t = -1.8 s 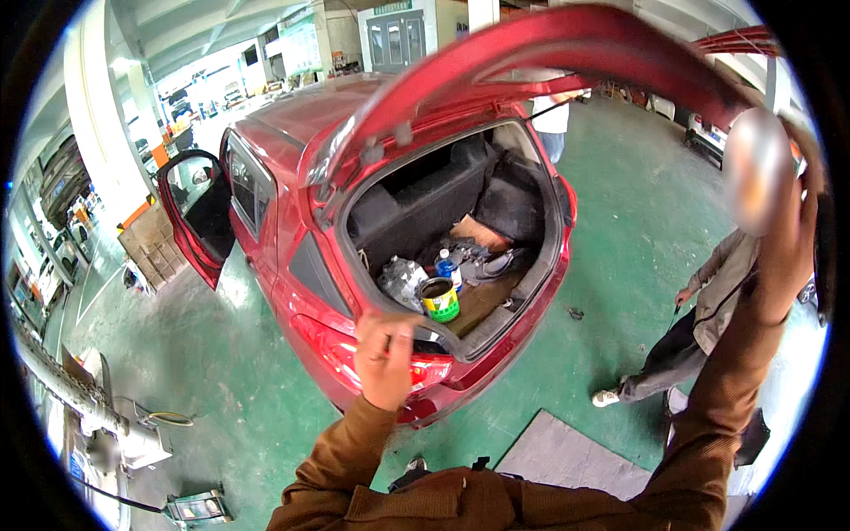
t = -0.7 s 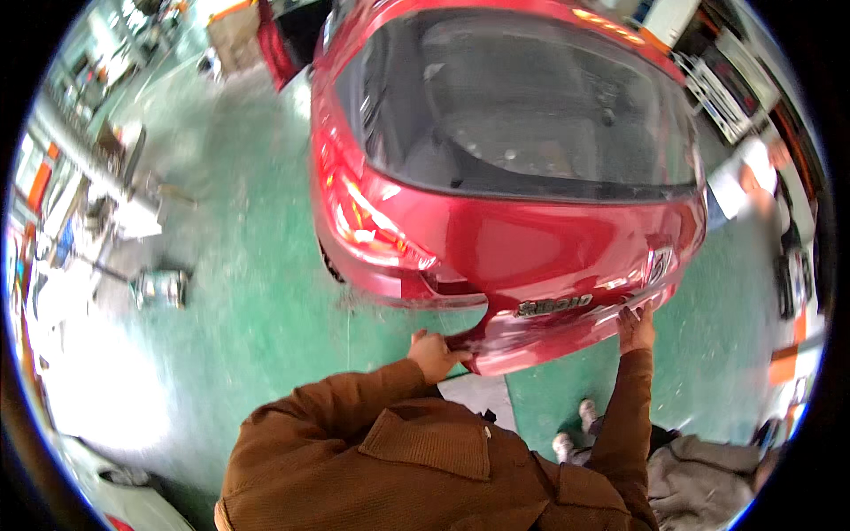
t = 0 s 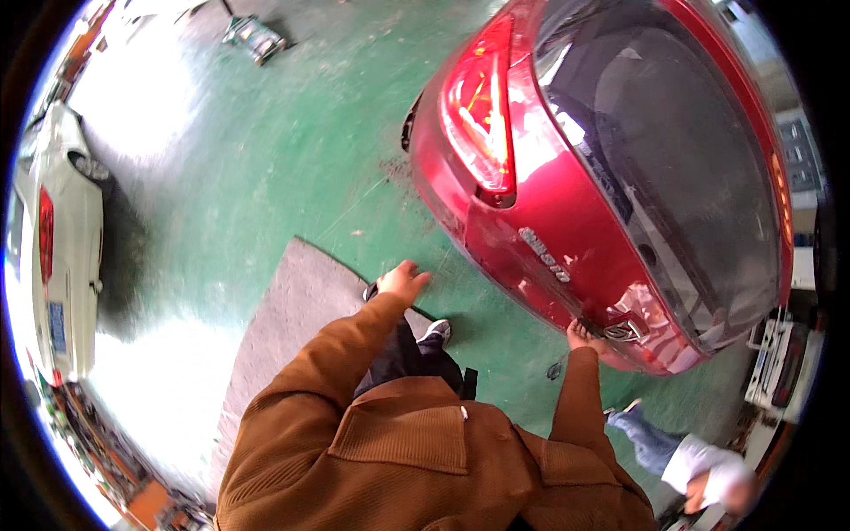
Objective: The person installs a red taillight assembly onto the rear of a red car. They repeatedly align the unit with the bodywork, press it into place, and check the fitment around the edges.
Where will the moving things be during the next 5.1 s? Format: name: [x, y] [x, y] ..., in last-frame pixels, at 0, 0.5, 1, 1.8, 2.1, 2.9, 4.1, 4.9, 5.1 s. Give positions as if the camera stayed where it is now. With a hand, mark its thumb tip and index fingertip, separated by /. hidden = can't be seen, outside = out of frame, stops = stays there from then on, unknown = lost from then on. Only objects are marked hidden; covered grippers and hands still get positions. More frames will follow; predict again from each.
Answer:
red car tailgate with rear window: [631, 226] [644, 222] [655, 224] [655, 235] [653, 231] [649, 228] [661, 209] [647, 236] [654, 237]
left hand: [429, 279]/[416, 270] [353, 380]/[345, 386] [469, 191]/[461, 197] [486, 157]/[472, 177] [485, 158]/[470, 177] [484, 160]/[469, 177] [494, 143]/[450, 137] [494, 133]/[446, 128] [496, 129]/[445, 124]
right hand: [606, 339]/[597, 325] [610, 327]/[603, 317] [614, 333]/[608, 320] [613, 338]/[609, 328] [614, 338]/[609, 327] [634, 338]/[627, 326] [635, 326]/[629, 317] [633, 344]/[628, 336] [631, 345]/[627, 338]

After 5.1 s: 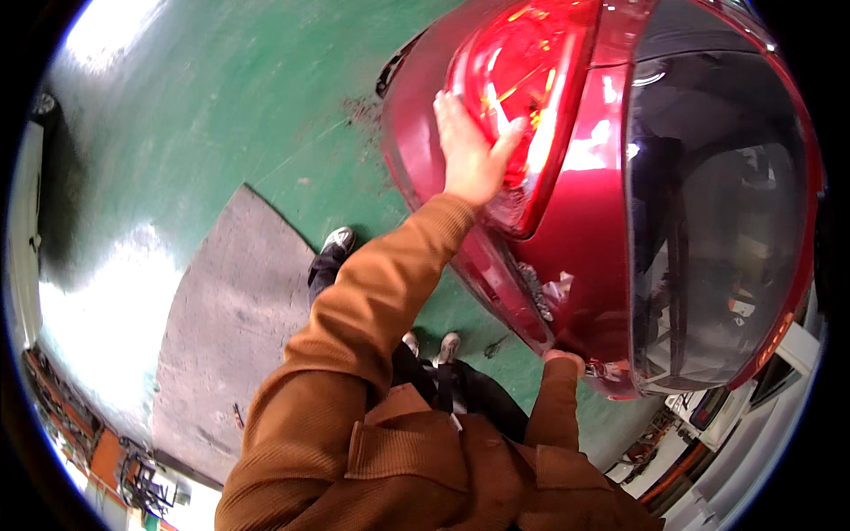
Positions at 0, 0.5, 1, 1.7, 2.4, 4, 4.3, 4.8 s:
red car tailgate with rear window: [628, 259] [676, 263] [694, 258] [700, 273] [674, 291] [563, 218] [563, 218] [597, 198]
left hand: [519, 127]/[448, 95] [486, 184]/[437, 142] [495, 191]/[437, 143] [493, 192]/[434, 140] [466, 186]/[440, 175] [462, 297]/[464, 284] [589, 348]/[590, 335] [626, 361]/[647, 358]
right hand: [578, 357]/[574, 347] [592, 356]/[581, 346] [597, 363]/[586, 346] [585, 352]/[583, 345] [575, 363]/[569, 357] [484, 384]/[477, 375] [504, 364]/[497, 356] [588, 360]/[580, 357]

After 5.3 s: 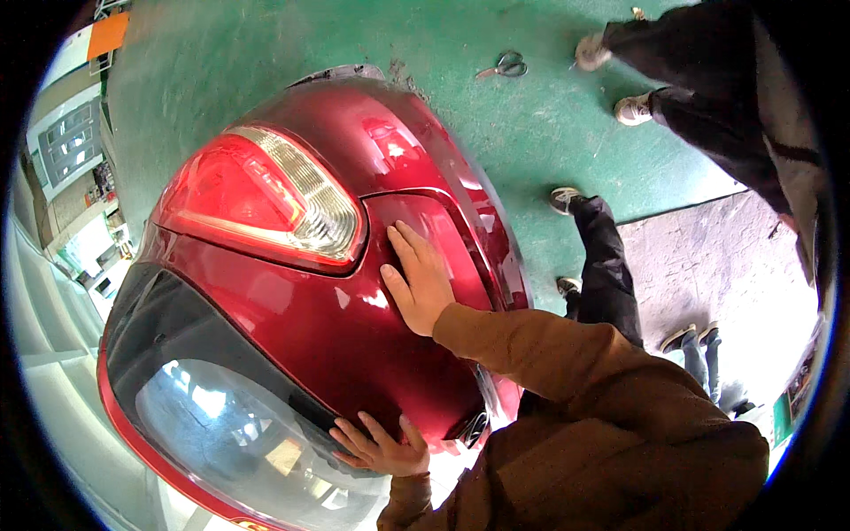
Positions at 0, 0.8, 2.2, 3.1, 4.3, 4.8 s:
red car tailgate with rear window: [312, 392] [320, 402] [306, 414] [312, 425] [297, 422] [295, 438]
left hand: [402, 418]/[360, 411] [419, 414]/[375, 408] [423, 412]/[367, 411] [427, 415]/[372, 413] [422, 414]/[367, 412] [419, 418]/[363, 415]
right hand: [387, 269]/[395, 229] [395, 272]/[400, 231] [394, 274]/[396, 233] [439, 245]/[451, 257] stops

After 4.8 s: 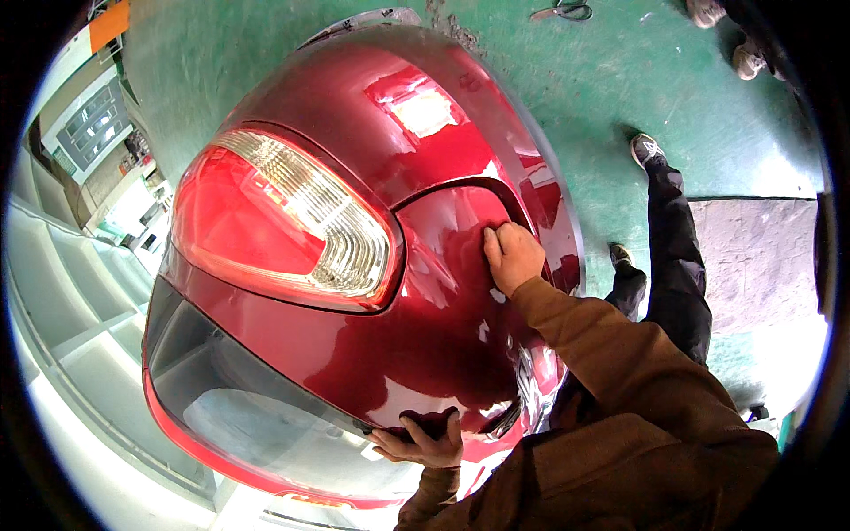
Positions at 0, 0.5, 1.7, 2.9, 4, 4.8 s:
red car tailgate with rear window: [339, 405] [342, 396] [368, 396] [461, 454] [448, 449] [452, 445]
left hand: [456, 415]/[401, 417] [469, 412]/[413, 414] [466, 407]/[418, 404] [543, 411]/[544, 404] [522, 426]/[528, 413] [518, 429]/[526, 414]
right hand: [485, 233]/[500, 241] [497, 230]/[509, 240] [504, 262]/[509, 256] [475, 456]/[475, 459] stops

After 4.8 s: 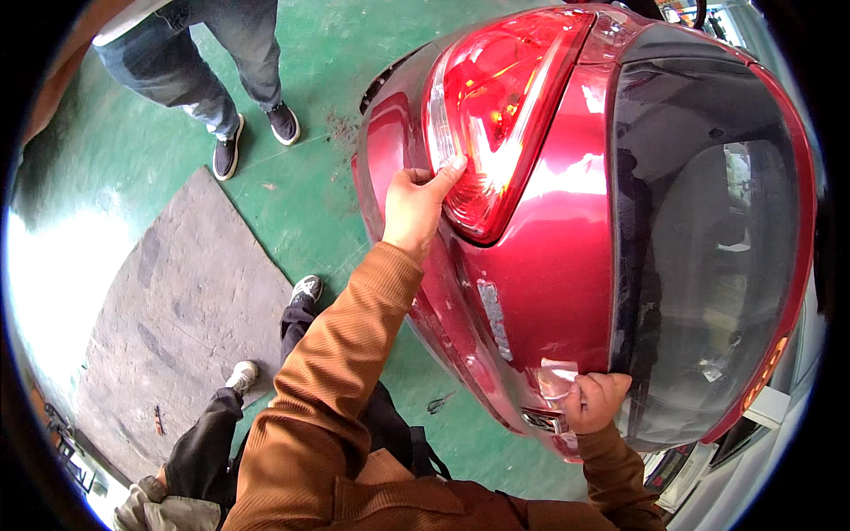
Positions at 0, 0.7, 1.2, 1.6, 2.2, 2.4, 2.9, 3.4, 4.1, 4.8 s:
left hand: [459, 161]/[439, 176] [462, 162]/[438, 177] [455, 157]/[444, 175] [456, 154]/[445, 172] [459, 157]/[446, 177] [457, 155]/[444, 173] [456, 162]/[434, 173] [464, 162]/[440, 175] [471, 167]/[437, 172] [447, 180]/[446, 185]
right hand: [576, 389]/[579, 381] [520, 416]/[509, 410] [533, 423]/[529, 418] [511, 405]/[510, 395] [510, 411]/[511, 402] [510, 408]/[512, 402] [507, 409]/[510, 400] [508, 416]/[506, 410] [538, 375]/[542, 366] [541, 376]/[543, 374]

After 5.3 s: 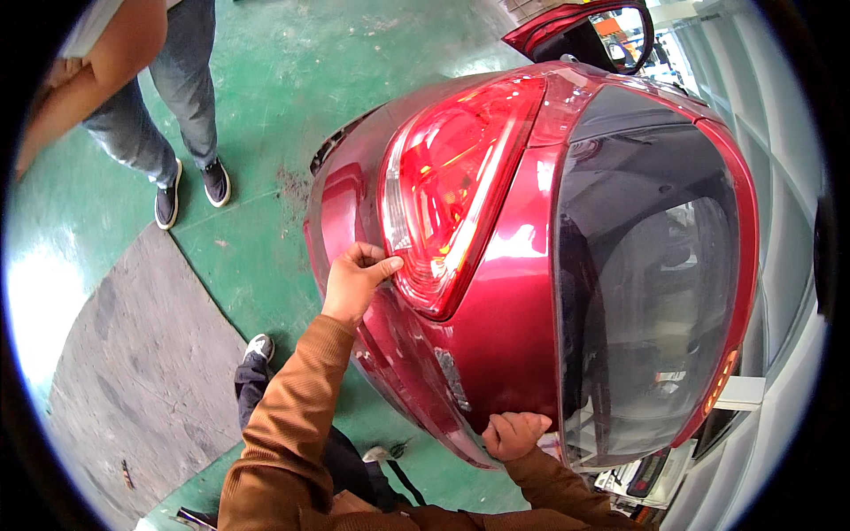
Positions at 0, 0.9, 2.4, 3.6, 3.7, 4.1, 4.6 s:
red car tailgate with rear window: [560, 365] [571, 357] [587, 350] [599, 349] [596, 343] [597, 341] [605, 340]
left hand: [396, 259]/[386, 258] [407, 249]/[387, 254] [392, 241]/[388, 247] stops
right hand: [494, 425]/[494, 419] [499, 423]/[498, 417] [499, 455]/[495, 440] [477, 460]/[479, 448] [479, 453]/[480, 441] [481, 444]/[482, 431] [478, 458]/[480, 443]

